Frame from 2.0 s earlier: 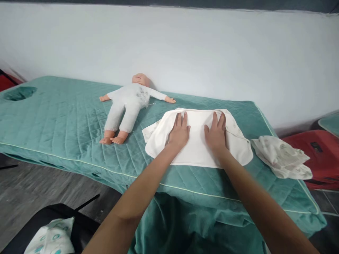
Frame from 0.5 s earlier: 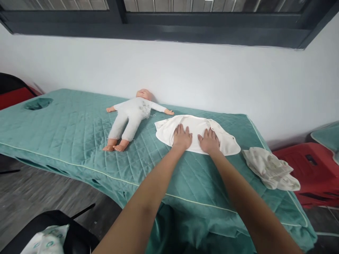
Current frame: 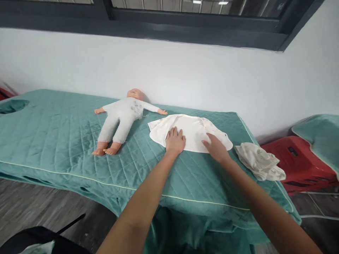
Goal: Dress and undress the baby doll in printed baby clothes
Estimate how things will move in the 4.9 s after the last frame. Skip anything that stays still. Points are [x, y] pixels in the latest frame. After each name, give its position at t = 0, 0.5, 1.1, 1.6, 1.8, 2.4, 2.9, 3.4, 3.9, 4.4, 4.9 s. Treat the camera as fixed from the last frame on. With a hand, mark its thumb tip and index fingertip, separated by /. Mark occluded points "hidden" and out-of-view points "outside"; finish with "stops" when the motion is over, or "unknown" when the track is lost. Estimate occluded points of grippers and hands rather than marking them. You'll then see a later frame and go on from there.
right hand: [204, 141]/[206, 134] [216, 123]/[215, 127] [219, 136]/[223, 134] [232, 131]/[233, 124] [227, 129]/[233, 127] [223, 131]/[224, 126] [191, 128]/[193, 128] [221, 129]/[222, 128] [205, 139]/[206, 132] [190, 135]/[190, 127] [175, 127]/[174, 121]

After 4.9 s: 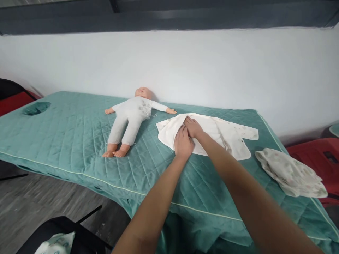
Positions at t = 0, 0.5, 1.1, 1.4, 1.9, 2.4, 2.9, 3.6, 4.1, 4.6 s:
left hand: [188, 137]/[187, 127] [187, 139]/[188, 132] [189, 138]/[190, 135] [193, 140]/[192, 138] [194, 146]/[193, 144] [194, 145]/[194, 143] [159, 129]/[154, 128] [155, 121]/[155, 121] stops
right hand: [184, 128]/[183, 120] [199, 125]/[204, 119] [205, 132]/[211, 125] [205, 138]/[210, 130] [213, 149]/[215, 153] stops

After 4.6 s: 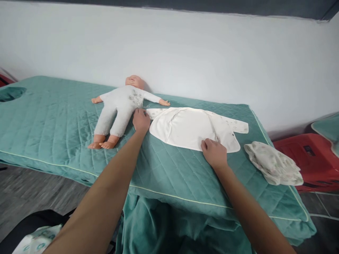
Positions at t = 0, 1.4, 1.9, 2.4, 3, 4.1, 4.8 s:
baby doll with white cloth body: [124, 100] [124, 100] [124, 100] [136, 94] [202, 118] [210, 123] [209, 121]
white printed baby shirt: [192, 129] [190, 127] [179, 124] [179, 124] [179, 124] [182, 132] [183, 133]
left hand: [146, 115]/[147, 112] [141, 107]/[142, 102] [106, 100]/[115, 108] [116, 92]/[127, 101] [194, 118]/[194, 117] [163, 114]/[165, 116] [169, 114]/[169, 115]
right hand: [204, 142]/[206, 148] [191, 135]/[195, 141] [136, 84]/[145, 83] [142, 71]/[153, 76] [205, 98]/[212, 97] [176, 114]/[181, 111] [175, 115]/[179, 111]

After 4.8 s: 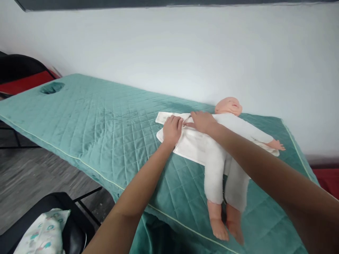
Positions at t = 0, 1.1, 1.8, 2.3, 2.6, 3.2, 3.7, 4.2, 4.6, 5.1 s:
baby doll with white cloth body: [228, 135] [215, 134] [211, 136] [207, 134] [208, 134] [208, 134] [198, 132] [196, 131] [197, 131] [200, 133]
white printed baby shirt: [194, 144] [233, 151] [207, 128] [207, 132] [207, 133] [214, 136] [203, 130] [203, 128] [222, 130] [242, 140]
left hand: [181, 120]/[182, 121] [208, 112]/[207, 116] [216, 154]/[214, 145] [200, 155]/[200, 157] [186, 158]/[191, 156] [201, 143]/[205, 142] [249, 139]/[249, 137] [243, 139]/[242, 138] [241, 138]/[238, 138] unknown
right hand: [188, 122]/[192, 118] [232, 131]/[233, 125] [226, 132]/[225, 124] [227, 130]/[224, 125] [227, 132]/[224, 125] [260, 133]/[252, 138] [253, 148]/[252, 154] [275, 142]/[278, 147] [293, 132]/[295, 143] [242, 134]/[243, 124]

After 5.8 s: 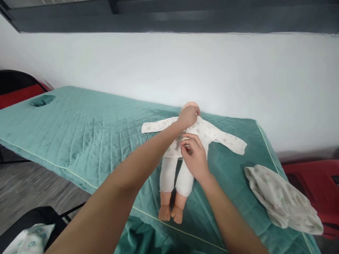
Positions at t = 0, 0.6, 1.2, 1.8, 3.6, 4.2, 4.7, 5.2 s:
white printed baby shirt: [197, 133] [181, 140] [181, 142] [181, 142] [210, 164] stops
white printed baby pants: [282, 200] [282, 200] [282, 200] [282, 200] hidden [260, 209] [202, 229] [171, 204]
white diaper with teal print: [31, 240] [31, 240] [31, 240] [31, 240] outside outside outside outside
left hand: [195, 116]/[199, 116] [160, 147]/[163, 144] [163, 158]/[165, 154] [157, 160]/[158, 161] outside/[35, 248] outside [162, 232]/[161, 200] [109, 186]/[123, 142]
right hand: [184, 148]/[180, 147] [189, 144]/[187, 132] [200, 169]/[207, 157] [208, 172]/[208, 162] unknown

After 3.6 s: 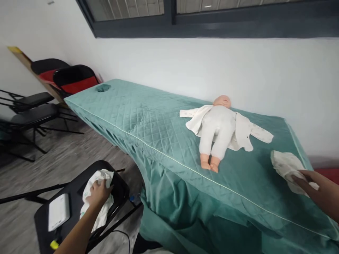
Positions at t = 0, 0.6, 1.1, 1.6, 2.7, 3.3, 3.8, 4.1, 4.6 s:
white printed baby pants: hidden [280, 168] [241, 159] [229, 140] [226, 153] [223, 157] [221, 161] [216, 161] [213, 171]
white diaper with teal print: [97, 198] [87, 201] [90, 192] stops
left hand: [112, 183]/[107, 179] [103, 183]/[105, 179] [217, 156]/[217, 140] [224, 104]/[222, 93] [231, 147]/[220, 152] [228, 152]/[228, 150] [225, 156]/[225, 154] [222, 155]/[221, 152] [217, 161]/[214, 161]

